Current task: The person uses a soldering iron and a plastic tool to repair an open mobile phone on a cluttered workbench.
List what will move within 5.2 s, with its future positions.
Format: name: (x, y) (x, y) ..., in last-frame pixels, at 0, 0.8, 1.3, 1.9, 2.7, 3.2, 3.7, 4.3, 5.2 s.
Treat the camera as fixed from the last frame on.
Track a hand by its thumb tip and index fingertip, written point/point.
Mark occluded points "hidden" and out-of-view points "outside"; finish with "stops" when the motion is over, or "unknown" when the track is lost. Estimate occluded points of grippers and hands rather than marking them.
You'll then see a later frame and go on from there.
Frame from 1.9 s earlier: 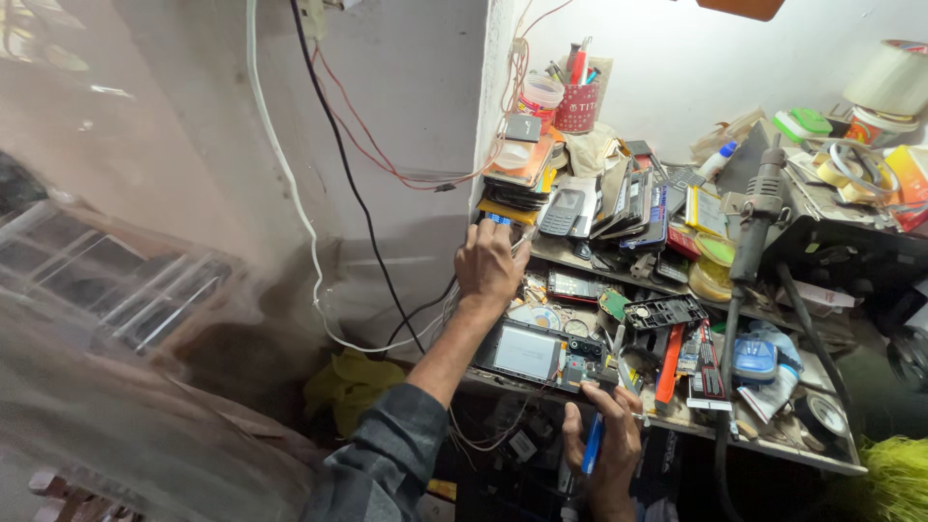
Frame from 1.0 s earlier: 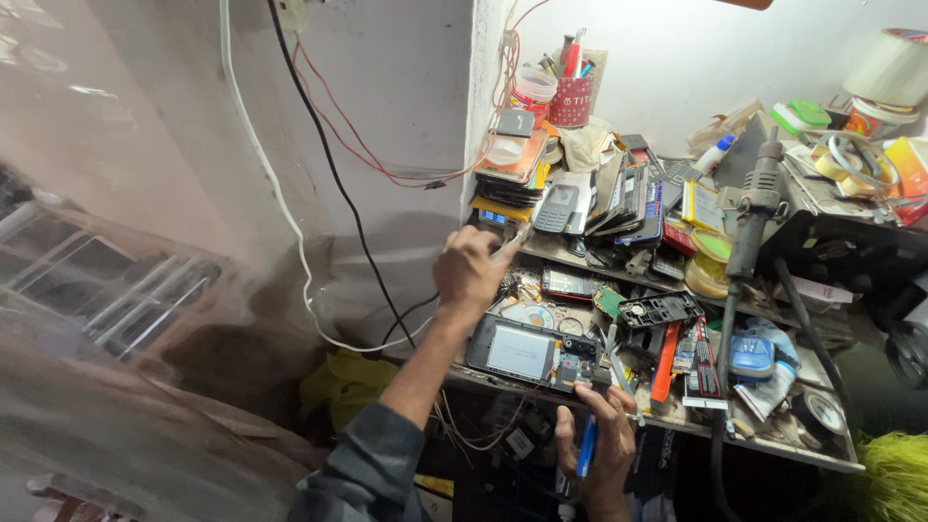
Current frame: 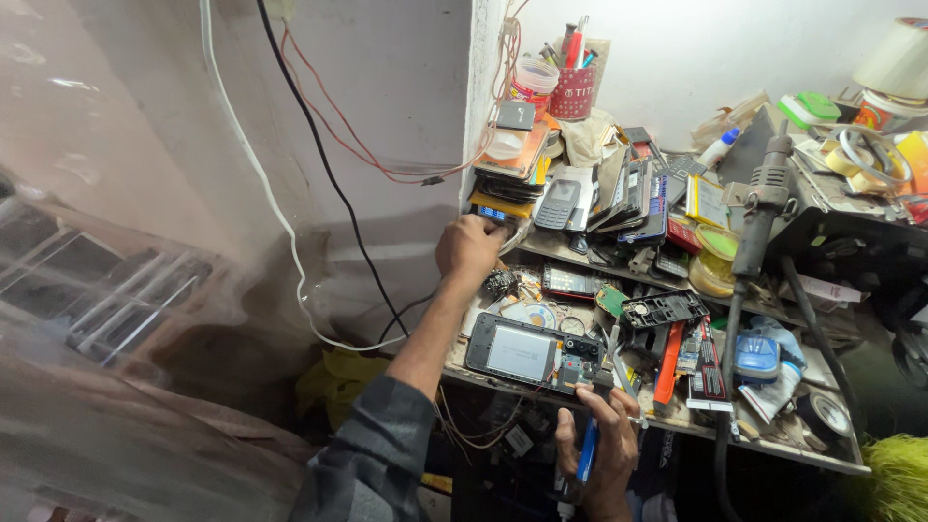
left hand: (507, 229)/(498, 233) (541, 391)/(536, 379) (537, 374)/(531, 370) (538, 377)/(533, 368) (530, 375)/(527, 366) (529, 377)/(525, 371) (546, 401)/(535, 379) (546, 396)/(538, 389) (541, 378)/(532, 376)

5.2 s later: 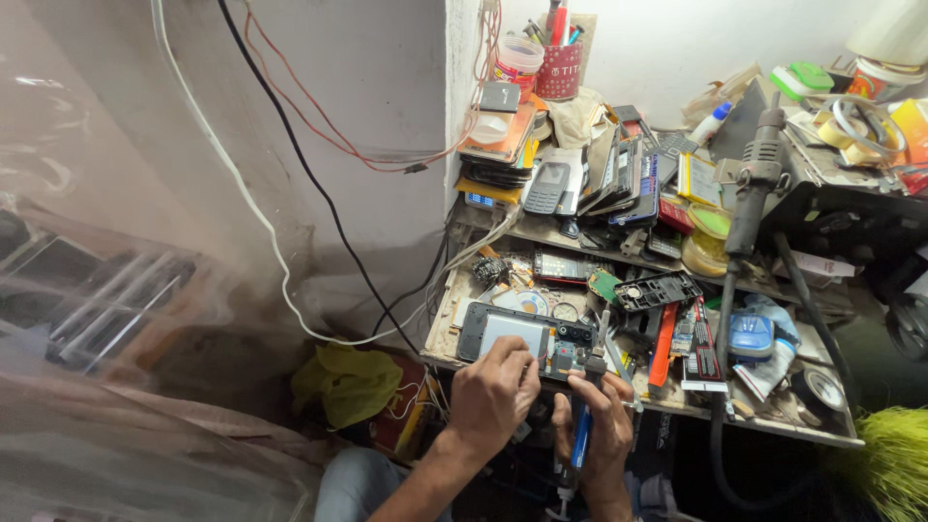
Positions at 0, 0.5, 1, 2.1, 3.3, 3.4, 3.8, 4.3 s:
blue-handled soldering iron: (590, 391) (590, 390) (590, 393) (573, 345) (583, 367) (583, 368) (586, 371) (601, 381)
left hand: (535, 363)/(526, 362) (527, 349)/(518, 348) (528, 353)/(521, 346) (525, 342)/(516, 334) (546, 376)/(544, 360) (545, 371)/(542, 351) (542, 367)/(543, 358) (548, 365)/(552, 356)
right hand: (560, 393)/(576, 374) (561, 394)/(576, 375) (559, 396)/(575, 377) (554, 350)/(564, 335) (558, 373)/(570, 363) (556, 376)/(568, 366) (559, 375)/(572, 368) (566, 379)/(588, 374)

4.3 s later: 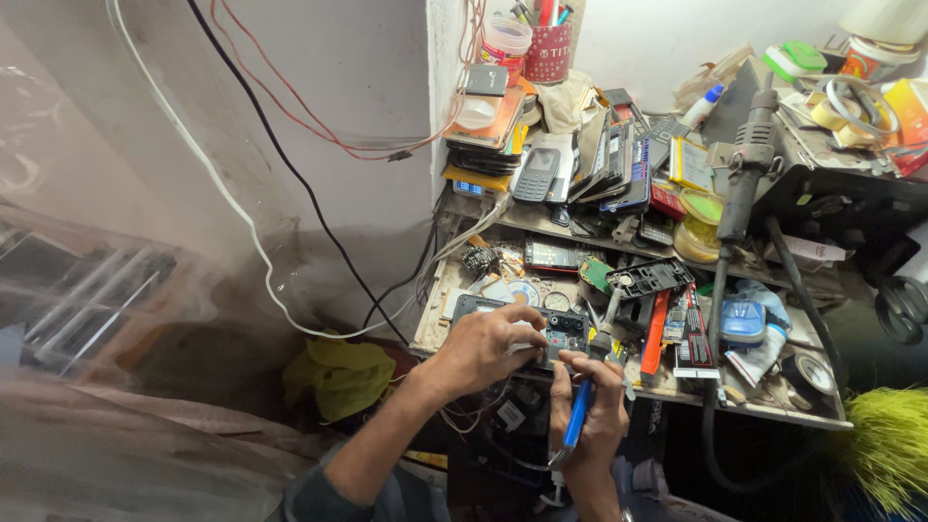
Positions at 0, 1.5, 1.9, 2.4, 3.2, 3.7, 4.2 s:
blue-handled soldering iron: (592, 368) (604, 395) (639, 403) (652, 400) (660, 404) stops
left hand: (539, 354)/(543, 344) (524, 354)/(537, 350) (528, 357)/(538, 352) (523, 351)/(542, 353) stops
right hand: (556, 367)/(579, 362) (578, 389)/(591, 387) (646, 423)/(650, 387) (659, 422)/(661, 382) (665, 426)/(670, 386) stops

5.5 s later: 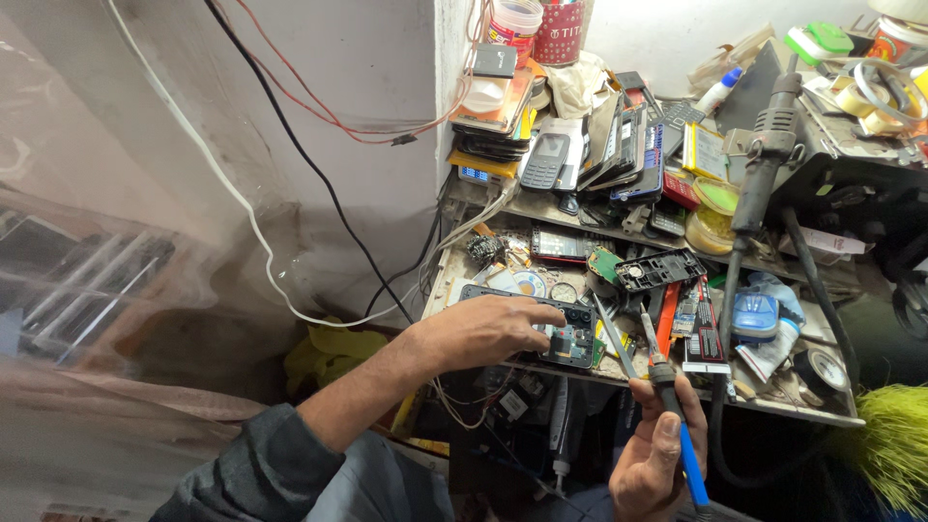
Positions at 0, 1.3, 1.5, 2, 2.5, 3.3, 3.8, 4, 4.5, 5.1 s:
left hand: (522, 338)/(543, 344) (527, 339)/(537, 343) (516, 340)/(541, 343) (526, 342)/(536, 342) (528, 342)/(537, 344) (522, 340)/(538, 343) (535, 332)/(548, 324) (523, 348)/(522, 331) (531, 359)/(520, 354) (516, 344)/(508, 342)

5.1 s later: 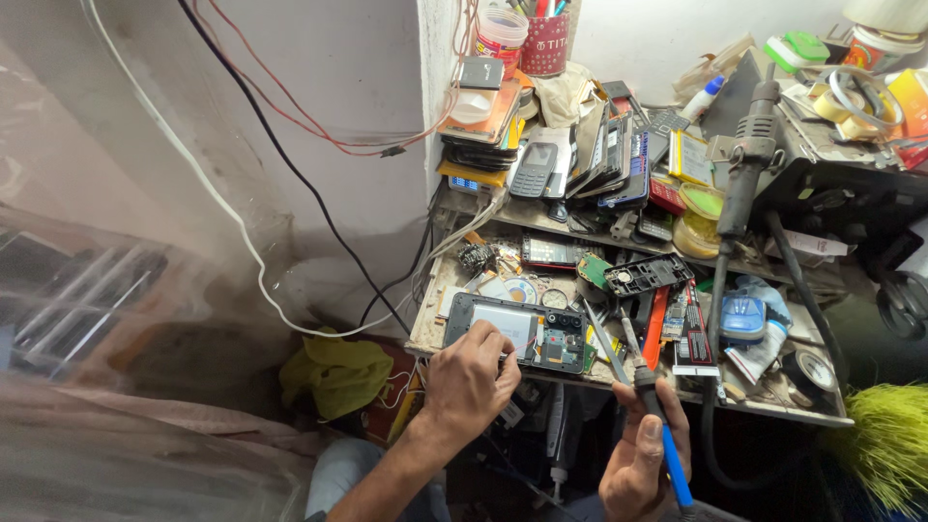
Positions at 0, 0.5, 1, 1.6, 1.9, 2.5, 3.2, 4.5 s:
left hand: (511, 354)/(503, 352) (517, 365)/(506, 355) (519, 357)/(509, 350) (519, 352)/(509, 355) (520, 360)/(508, 361) (518, 370)/(511, 355) (493, 361)/(494, 334) (497, 344)/(499, 325)

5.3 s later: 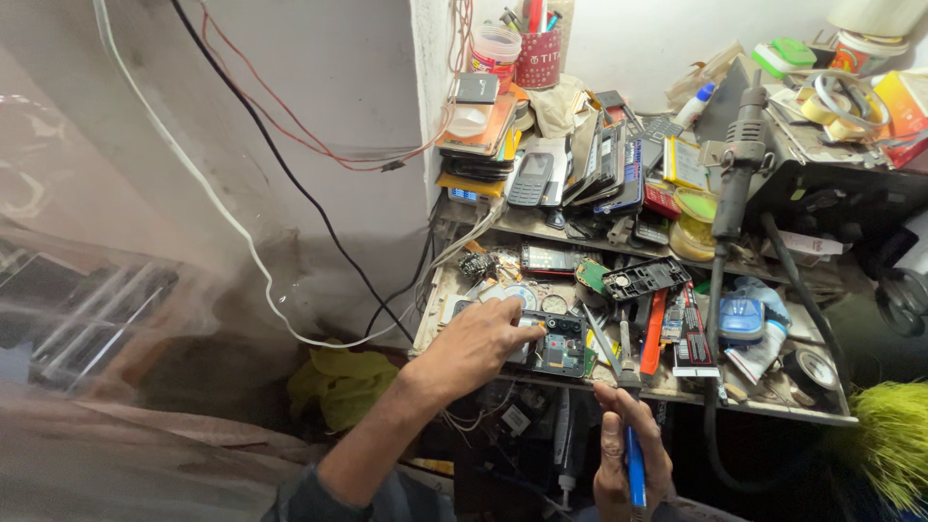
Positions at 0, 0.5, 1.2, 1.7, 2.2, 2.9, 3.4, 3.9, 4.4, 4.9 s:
blue-handled soldering iron: (631, 405) (638, 403) (635, 397) (593, 376) (602, 369) (619, 337) (585, 357) (571, 355) stops
open black smartphone with exposed silver battery: (519, 339) (525, 337) (522, 336) (522, 335) (518, 337) (507, 349) (492, 367) (492, 349) stops
left hand: (516, 340)/(543, 330) (521, 330)/(540, 336) (527, 331)/(541, 326) (491, 362)/(504, 312) (493, 365)/(511, 298) (497, 322)/(507, 304) (471, 327)/(466, 309) (497, 355)/(492, 347) (515, 365)/(498, 349) (513, 349)/(496, 339)
right hand: (609, 417)/(618, 392) (617, 417)/(627, 391) (612, 411)/(623, 383) (561, 381)/(580, 354) (565, 377)/(589, 350) (575, 353)/(609, 327) (556, 370)/(575, 346) (550, 363)/(562, 343) stops

